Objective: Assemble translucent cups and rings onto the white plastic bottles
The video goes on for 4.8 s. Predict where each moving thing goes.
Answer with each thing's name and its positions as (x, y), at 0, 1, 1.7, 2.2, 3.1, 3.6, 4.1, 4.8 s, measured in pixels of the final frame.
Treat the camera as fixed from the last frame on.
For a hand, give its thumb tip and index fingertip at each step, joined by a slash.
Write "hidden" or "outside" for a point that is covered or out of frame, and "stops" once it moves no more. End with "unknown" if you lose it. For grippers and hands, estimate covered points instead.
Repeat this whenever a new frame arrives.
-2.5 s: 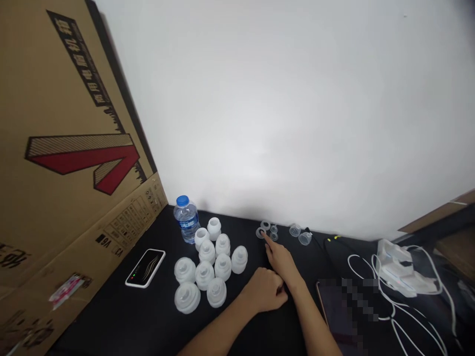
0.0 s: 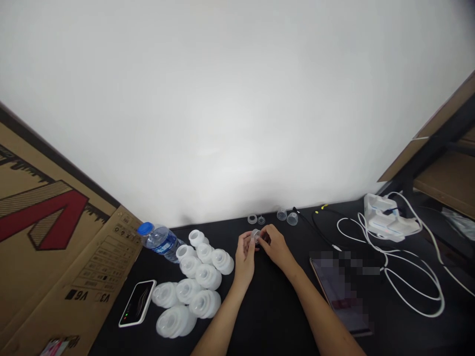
clear silicone nipple: (256, 233) (258, 238) (259, 238) (260, 237) (251, 240) (254, 242) (257, 243) (246, 231)
white plastic bottle: (199, 240) (199, 240) (199, 240) (199, 240) (199, 240) (199, 238) (230, 240) (269, 243)
left hand: (253, 238)/(252, 233) (258, 241)/(260, 239) (260, 243)/(260, 238) (260, 245)/(261, 238) (252, 239)/(250, 240) unknown
right hand: (260, 237)/(260, 237) (261, 240)/(260, 240) (263, 240)/(261, 236) (262, 239)/(260, 237) (247, 234)/(240, 229) (192, 223)/(194, 236) unknown

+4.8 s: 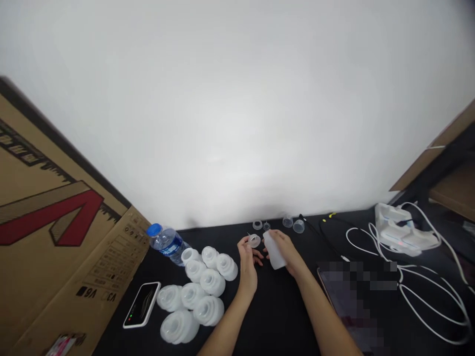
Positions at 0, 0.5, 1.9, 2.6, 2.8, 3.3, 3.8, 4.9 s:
translucent screw ring: (255, 240) hidden (260, 233) (263, 232) stops
clear silicone nipple: (252, 237) hidden (260, 226) (265, 225) stops
white plastic bottle: (275, 250) (271, 255) (259, 251) (261, 252) (261, 252) (261, 258) stops
right hand: (269, 230)/(268, 233) (263, 234)/(260, 241) (265, 232)/(257, 237) (269, 231)/(260, 231) (268, 232)/(261, 230) (269, 232)/(258, 231) (264, 236)/(259, 232) (269, 230)/(264, 230)

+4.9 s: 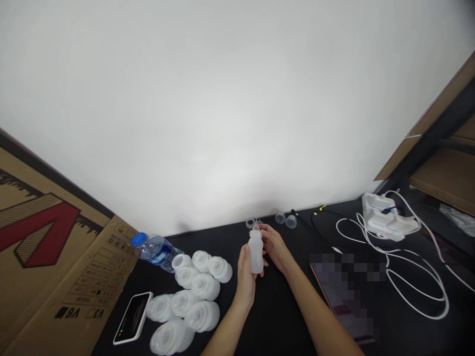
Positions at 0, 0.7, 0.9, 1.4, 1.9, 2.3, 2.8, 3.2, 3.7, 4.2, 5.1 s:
left hand: (247, 245)/(255, 244) (248, 245)/(254, 244) (247, 246)/(254, 244) (248, 246)/(255, 246) (252, 248)/(254, 242) (255, 247)/(262, 248) (254, 247)/(261, 251) (249, 245)/(268, 255) (256, 247)/(265, 261) (250, 245)/(266, 257) (255, 247)/(266, 253)
right hand: (261, 229)/(256, 228) (258, 233)/(255, 224) (258, 232)/(255, 225) (259, 232)/(254, 227) (257, 233)/(256, 227) (258, 232)/(255, 226) (258, 231)/(255, 227) (262, 229)/(249, 238) stops

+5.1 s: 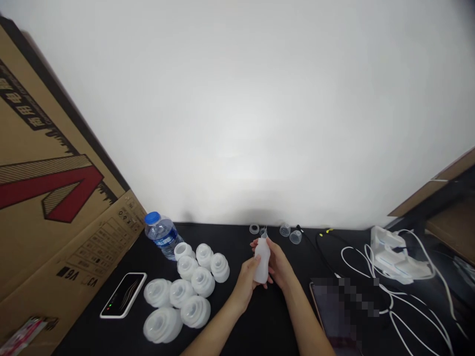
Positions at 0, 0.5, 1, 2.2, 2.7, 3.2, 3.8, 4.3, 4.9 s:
translucent screw ring: (263, 241) (258, 244) (257, 244) (269, 249) (268, 250) (263, 245) (275, 234) (242, 253) (235, 260)
clear silicone nipple: (264, 233) (258, 237) (257, 237) (270, 241) (270, 243) (265, 239) (279, 228) (243, 250) (235, 257)
white plastic bottle: (261, 263) (260, 266) (259, 265) (263, 270) (263, 272) (258, 266) (266, 250) (238, 260) (235, 268)
translucent cup cap: (295, 236) (295, 236) (296, 237) (270, 242) (269, 243) (264, 239) (279, 229) (244, 250) (235, 257)
left hand: (261, 254)/(268, 263) (261, 254)/(267, 259) (262, 255)/(264, 261) (270, 261)/(271, 261) (269, 261)/(271, 267) (264, 258)/(261, 253) (257, 253)/(258, 253) (274, 277)/(274, 276) (273, 274)/(276, 280)
right hand: (267, 237)/(255, 243) (272, 232)/(261, 243) (288, 233)/(292, 225) (274, 233)/(267, 236) (272, 234)/(267, 239) (260, 239)/(260, 231) (277, 235)/(271, 237) (242, 260)/(244, 248) (266, 237)/(261, 230)

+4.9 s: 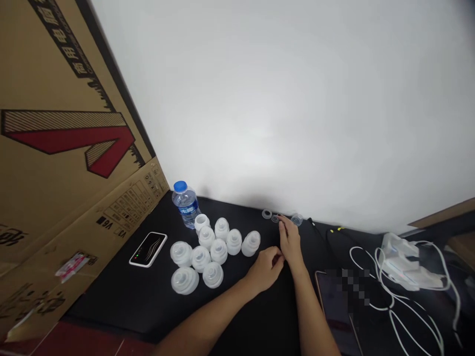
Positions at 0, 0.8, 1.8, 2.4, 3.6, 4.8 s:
translucent screw ring: (266, 214) (273, 232) (277, 243) (281, 245) (275, 247) (283, 251)
clear silicone nipple: (275, 218) hidden (289, 239) (282, 244) (276, 244) (285, 248)
left hand: (283, 257)/(285, 263) (281, 256)/(284, 252) (277, 247)/(277, 247) (284, 251)/(272, 241) (281, 250)/(274, 245) (284, 255)/(286, 253)
right hand: (281, 223)/(276, 216) (276, 239)/(272, 236) (292, 238)/(290, 233) (286, 238)/(280, 239) (283, 242)/(273, 239) (288, 239)/(289, 243)

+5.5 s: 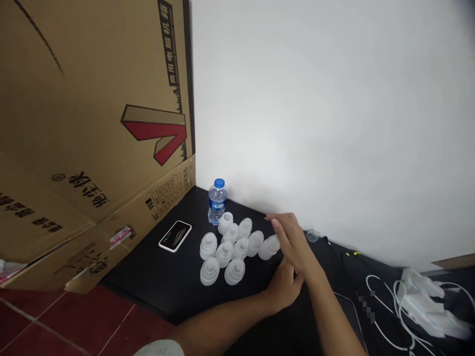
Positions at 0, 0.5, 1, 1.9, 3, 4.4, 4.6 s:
translucent screw ring: hidden hidden (302, 273) (298, 257) (293, 252) stops
white plastic bottle: (226, 223) (225, 224) (255, 205) (295, 295) (293, 275) stops
right hand: (273, 221)/(262, 220) (223, 211)/(231, 228) (268, 195)/(266, 208) (302, 278)/(305, 265) (300, 278)/(307, 269) (296, 277)/(303, 270) (300, 280)/(304, 271)

